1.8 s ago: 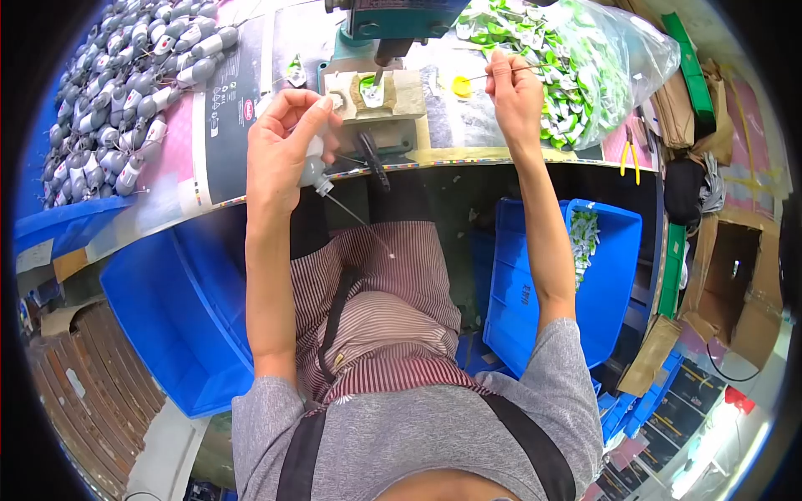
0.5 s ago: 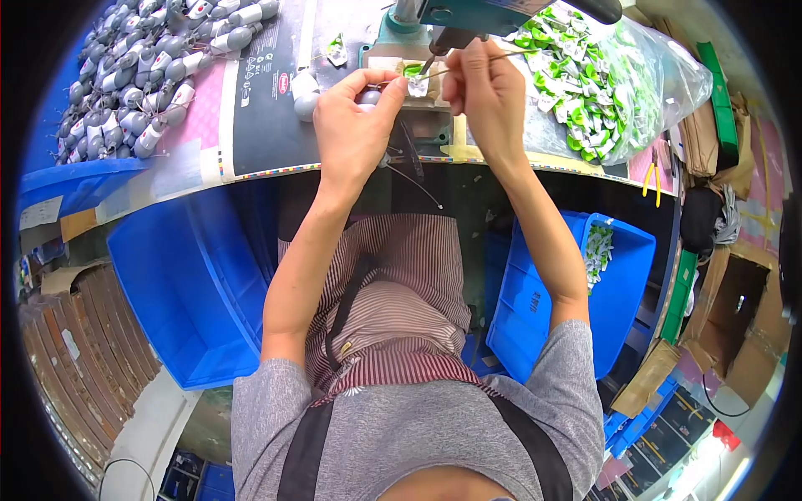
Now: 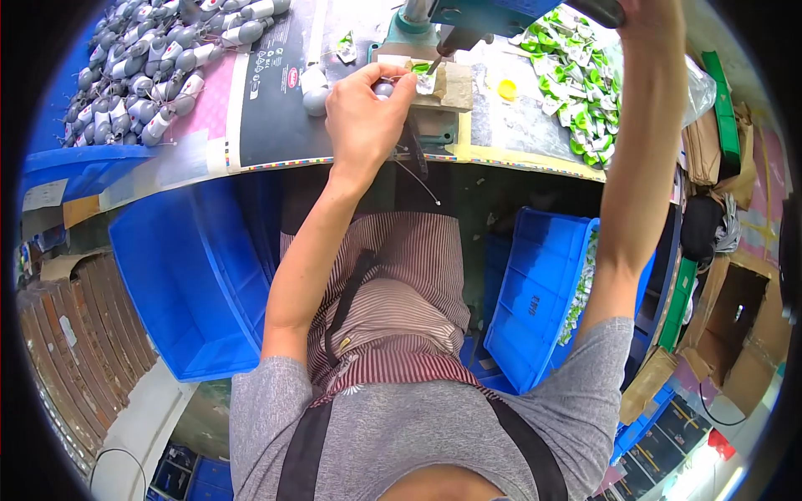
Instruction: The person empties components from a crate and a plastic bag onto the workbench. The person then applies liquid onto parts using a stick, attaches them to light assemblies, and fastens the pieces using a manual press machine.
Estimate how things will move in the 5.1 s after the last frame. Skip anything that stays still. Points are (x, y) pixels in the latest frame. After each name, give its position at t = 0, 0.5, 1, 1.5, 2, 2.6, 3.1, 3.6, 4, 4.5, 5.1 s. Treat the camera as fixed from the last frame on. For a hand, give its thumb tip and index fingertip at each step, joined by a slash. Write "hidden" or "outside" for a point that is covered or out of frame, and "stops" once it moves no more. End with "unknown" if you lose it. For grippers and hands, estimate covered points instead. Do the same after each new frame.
thin wooden stick: (554, 77) (672, 123) hidden hidden hidden hidden (548, 86) (546, 79) (492, 58) (463, 60) (569, 57)
press lever with red knob: (612, 13) (602, 172) (639, 17) hidden hidden hidden hidden hidden hidden hidden outside
gray bulb assembly with wire: (383, 89) (389, 89) (390, 86) (314, 92) (324, 87) stops
gray bulb assembly with wire: hidden hidden hidden hidden (225, 8) (344, 73) (357, 130) (370, 102) (376, 97) (382, 92) (389, 85)
green and white plastic part: (424, 78) (425, 77) (425, 76) (316, 48) (320, 41) stops
left hand: (411, 76)/(399, 76) (413, 75)/(402, 72) (415, 76)/(404, 74) (309, 59)/(296, 54) (227, 28)/(225, 15) (344, 46)/(361, 25) (395, 77)/(393, 74) (409, 88)/(405, 83) (430, 128)/(433, 122) (429, 134)/(433, 125) (410, 78)/(400, 74)

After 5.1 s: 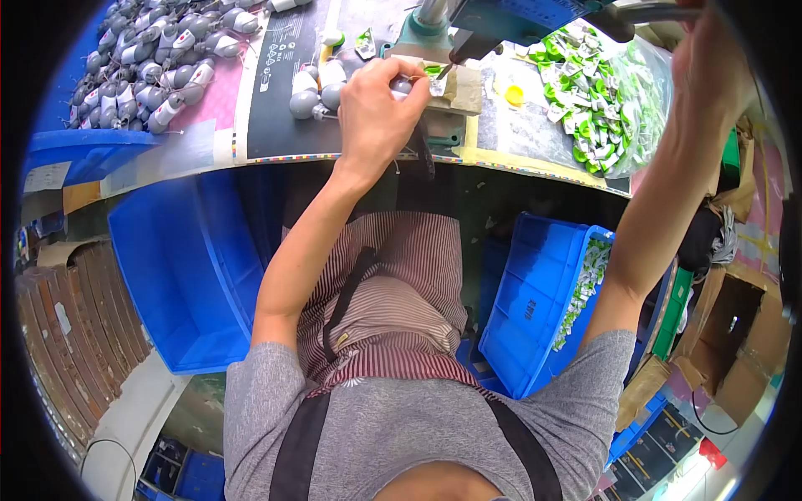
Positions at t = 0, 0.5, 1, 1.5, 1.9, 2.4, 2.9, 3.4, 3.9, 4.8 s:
thin wooden stick: (581, 68) (731, 122) hidden hidden hidden hidden (567, 97) (540, 81) (482, 62) hidden
press lever with red knob: (664, 14) (688, 191) (615, 166) hidden hidden hidden hidden hidden hidden (712, 102)
gray bulb assembly with wire: (401, 85) (406, 86) (408, 87) (382, 97) (321, 46) stops
gray bulb assembly with wire: hidden hidden hidden hidden outside (244, 46) (371, 117) (376, 86) (387, 89) (400, 83)
green and white plastic part: (435, 79) (437, 79) (437, 77) (419, 102) (363, 15) stops
left hand: (423, 79)/(412, 74) (426, 78)/(418, 73) (424, 80)/(418, 76) (416, 83)/(411, 80) (295, 3)/outside (210, 28)/outside (402, 65)/(400, 58) (406, 80)/(399, 79) (420, 80)/(413, 77) (426, 77)/(419, 74)

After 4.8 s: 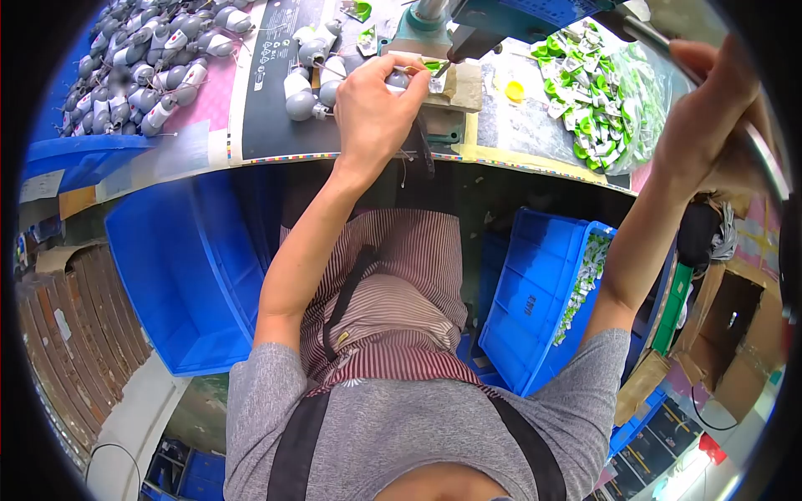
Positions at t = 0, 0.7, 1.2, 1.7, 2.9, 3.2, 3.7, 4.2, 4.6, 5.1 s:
thin wooden stick: hidden hidden hidden hidden (562, 88) (522, 66) (483, 56) (530, 79) (581, 111) (659, 181)
press lever with red knob: (721, 106) (694, 65) hidden hidden hidden hidden hidden hidden (679, 23) (623, 177)
gray bulb assembly with wire: (397, 80) (405, 82) (322, 46) (292, 14) stops
gray bulb assembly with wire: hidden hidden hidden outside (386, 96) (372, 114) (365, 97) (393, 81) (399, 82) (407, 84)
green and white plastic part: (435, 75) (436, 74) (364, 37) hidden hidden hidden hidden hidden hidden hidden
left hand: (424, 73)/(417, 70) (423, 74)/(413, 68) (349, 32)/(341, 34) (239, 23)/(243, 15) (372, 50)/(383, 58) (384, 55)/(381, 68) (401, 78)/(392, 83) (423, 71)/(414, 70) stops

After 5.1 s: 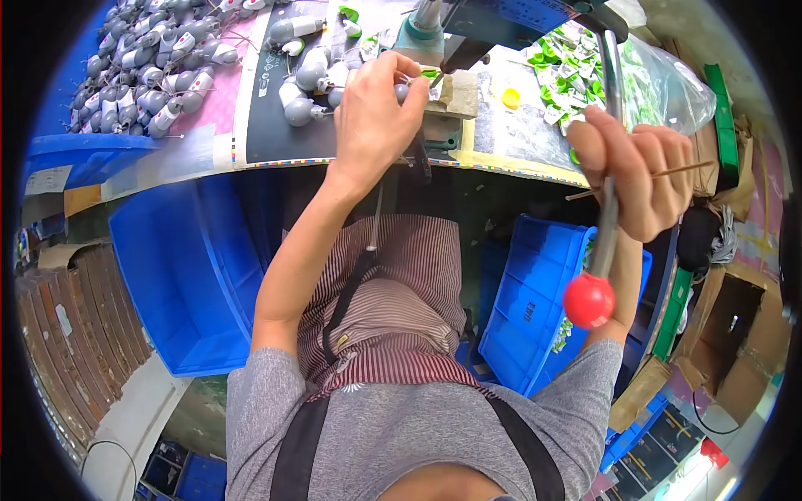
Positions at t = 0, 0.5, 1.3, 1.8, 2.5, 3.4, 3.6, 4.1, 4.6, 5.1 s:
thin wooden stick: (645, 178) hidden hidden hidden hidden (501, 77) (491, 70) hidden hidden hidden
press lever with red knob: (610, 175) (647, 31) hidden hidden hidden hidden hidden hidden (648, 6) (703, 103)
gray bulb assembly with wire: (402, 91) (400, 91) (307, 75) stops
gray bulb assembly with wire: hidden hidden hidden (140, 45) (346, 84) hidden hidden hidden (389, 91) (399, 88)
green and white plastic part: (432, 81) (432, 83) (370, 71) (370, 71) hidden hidden hidden hidden hidden hidden
green and white plastic part: hidden hidden hidden (543, 58) (431, 82) stops
left hand: (421, 79)/(409, 77) (421, 81)/(407, 76) (217, 58)/(226, 40) (118, 37)/(151, 12) (358, 45)/(362, 41) (436, 136)/(438, 131) (434, 139)/(435, 134) (434, 134)/(433, 129) (417, 79)/(406, 79) (422, 76)/(411, 74)

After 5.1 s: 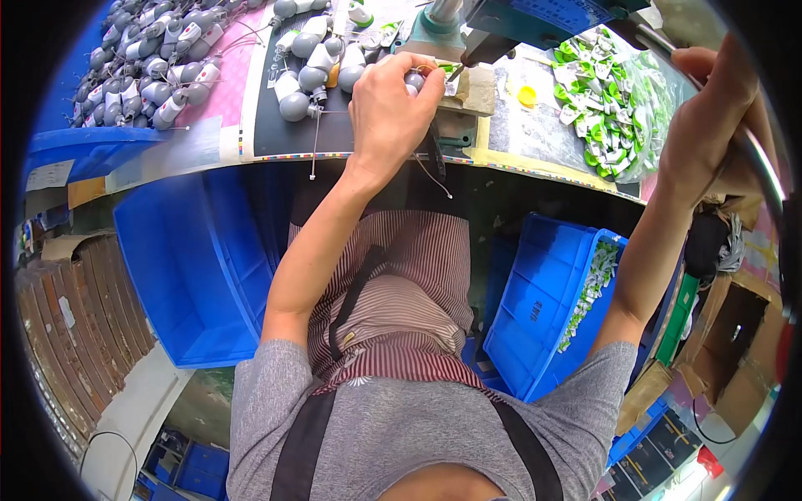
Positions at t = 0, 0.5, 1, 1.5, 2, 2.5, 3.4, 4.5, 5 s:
thin wooden stick: hidden hidden hidden (646, 158) hidden hidden (494, 128) (579, 98) (509, 71)
press lever with red knob: (727, 119) (688, 46) (694, 68) (607, 167) hidden hidden hidden hidden hidden
gray bulb assembly with wire: (414, 83) (412, 81) (413, 83) (417, 84) (420, 84) (315, 65) (315, 65) hidden hidden
gray bulb assembly with wire: hidden hidden hidden hidden hidden hidden outside (365, 138) (391, 93)
left hand: (438, 72)/(427, 68) (434, 74)/(425, 74) (439, 77)/(429, 74) (440, 76)/(429, 75) (444, 78)/(432, 74) outside outside (404, 75)/(402, 75) (430, 82)/(424, 80)

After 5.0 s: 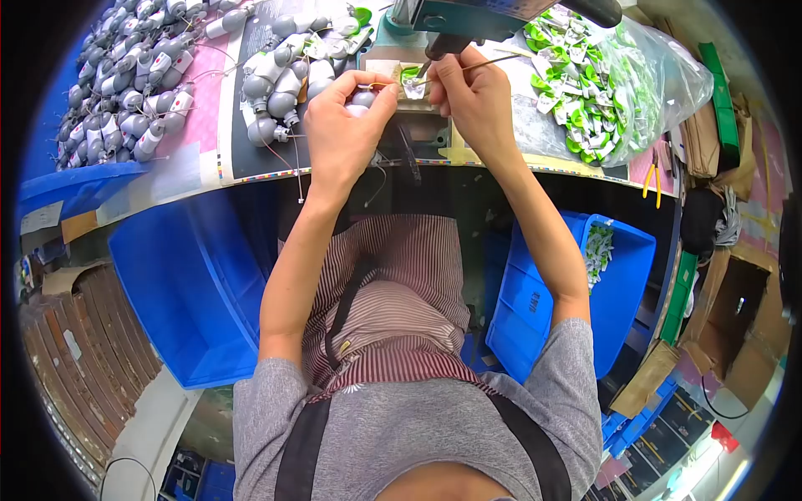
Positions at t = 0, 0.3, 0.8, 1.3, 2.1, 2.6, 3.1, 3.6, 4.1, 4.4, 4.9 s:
thin wooden stick: (474, 66) (467, 61) hidden hidden (690, 155) hidden hidden hidden hidden (558, 85) (535, 76)
press lever with red knob: hidden hidden (607, 3) (661, 1) (628, 169) hidden hidden hidden hidden hidden hidden
gray bulb assembly with wire: (361, 101) (370, 99) (375, 97) (390, 93) (390, 92) (364, 102) (302, 72) stops
gray bulb assembly with wire: hidden hidden hidden hidden hidden hidden (145, 143) (152, 44) (333, 123) (352, 133) (390, 136)
green and white plastic part: hidden hidden hidden hidden hidden hidden (541, 80) (474, 79) (414, 80) stops
left hand: (394, 88)/(389, 86) (394, 91)/(390, 87) (396, 86)/(392, 81) (400, 86)/(393, 80) (400, 82)/(394, 77) (386, 87)/(381, 85) (181, 102)/(169, 96) (131, 58)/(145, 34) (350, 72)/(358, 68) (377, 87)/(374, 85) (412, 125)/(413, 115)

